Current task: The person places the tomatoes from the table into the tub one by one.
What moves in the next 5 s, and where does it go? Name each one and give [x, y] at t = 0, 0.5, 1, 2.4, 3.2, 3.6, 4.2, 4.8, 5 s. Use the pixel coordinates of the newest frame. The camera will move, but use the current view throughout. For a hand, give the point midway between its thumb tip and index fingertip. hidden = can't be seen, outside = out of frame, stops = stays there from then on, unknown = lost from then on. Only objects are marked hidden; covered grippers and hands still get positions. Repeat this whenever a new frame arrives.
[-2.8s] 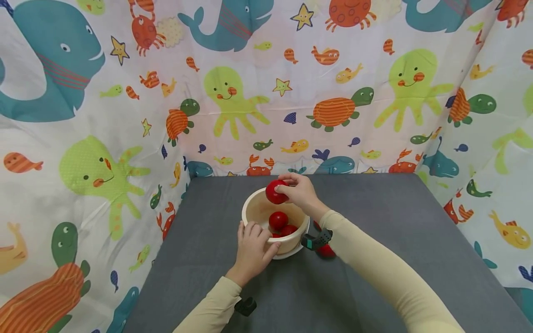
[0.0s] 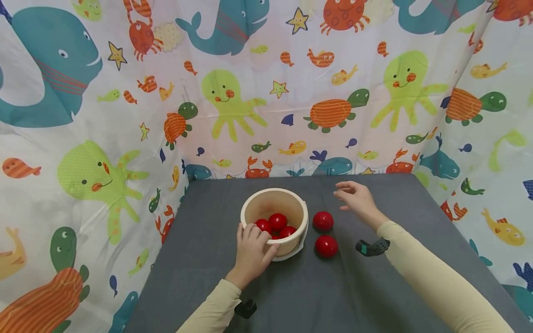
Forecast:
red tomato: [326, 247] [326, 247] [326, 247] [320, 250] [323, 248] [327, 238] [338, 222] [338, 197] [332, 188]
right hand: [336, 188] [357, 213] [346, 231] [323, 240] [326, 238] [330, 228] [341, 211] [342, 186] [336, 178]

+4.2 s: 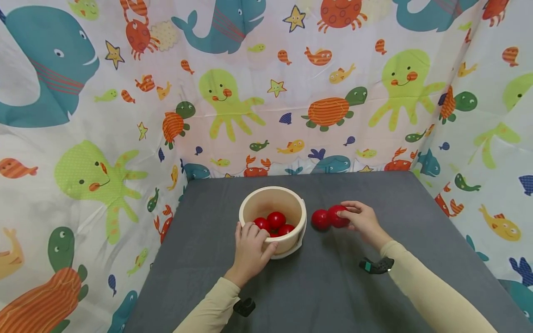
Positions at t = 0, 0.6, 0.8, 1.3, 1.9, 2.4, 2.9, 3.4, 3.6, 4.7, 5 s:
red tomato: [338, 216] [337, 192] [332, 183] [305, 178] [274, 190] [267, 200] [267, 211] [280, 222] stops
right hand: [341, 206] [341, 181] [336, 174] [309, 169] [278, 180] [269, 192] [269, 198] [271, 197] [272, 197] [336, 180] [335, 193]

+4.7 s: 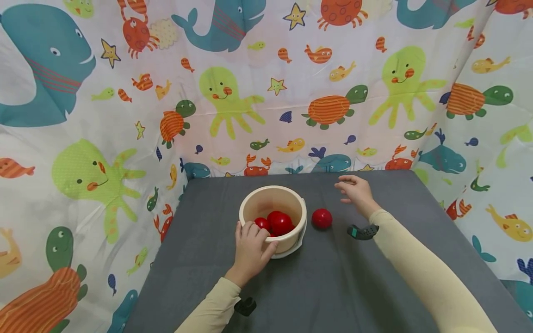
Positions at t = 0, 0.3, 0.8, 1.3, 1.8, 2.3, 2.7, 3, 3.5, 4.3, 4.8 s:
red tomato: [321, 219] [321, 219] [321, 219] [321, 216] [321, 216] [320, 215] [321, 217] [323, 219] [326, 213] [315, 185] [289, 185]
right hand: [337, 180] [336, 192] [328, 205] [325, 210] [324, 209] [324, 209] [325, 211] [327, 213] [331, 206] [321, 178] [295, 179]

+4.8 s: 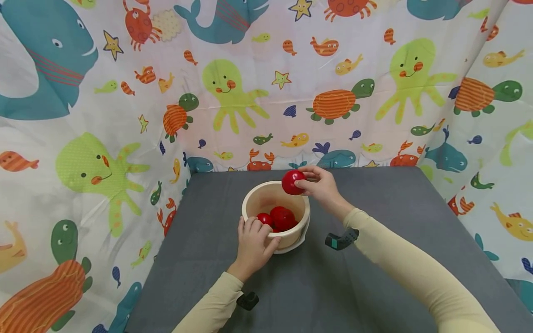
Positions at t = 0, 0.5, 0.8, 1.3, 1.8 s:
red tomato: [293, 182] [278, 198] [279, 202] [265, 222] [265, 222]
right hand: [300, 175] [282, 190] [282, 194] [285, 194] unknown

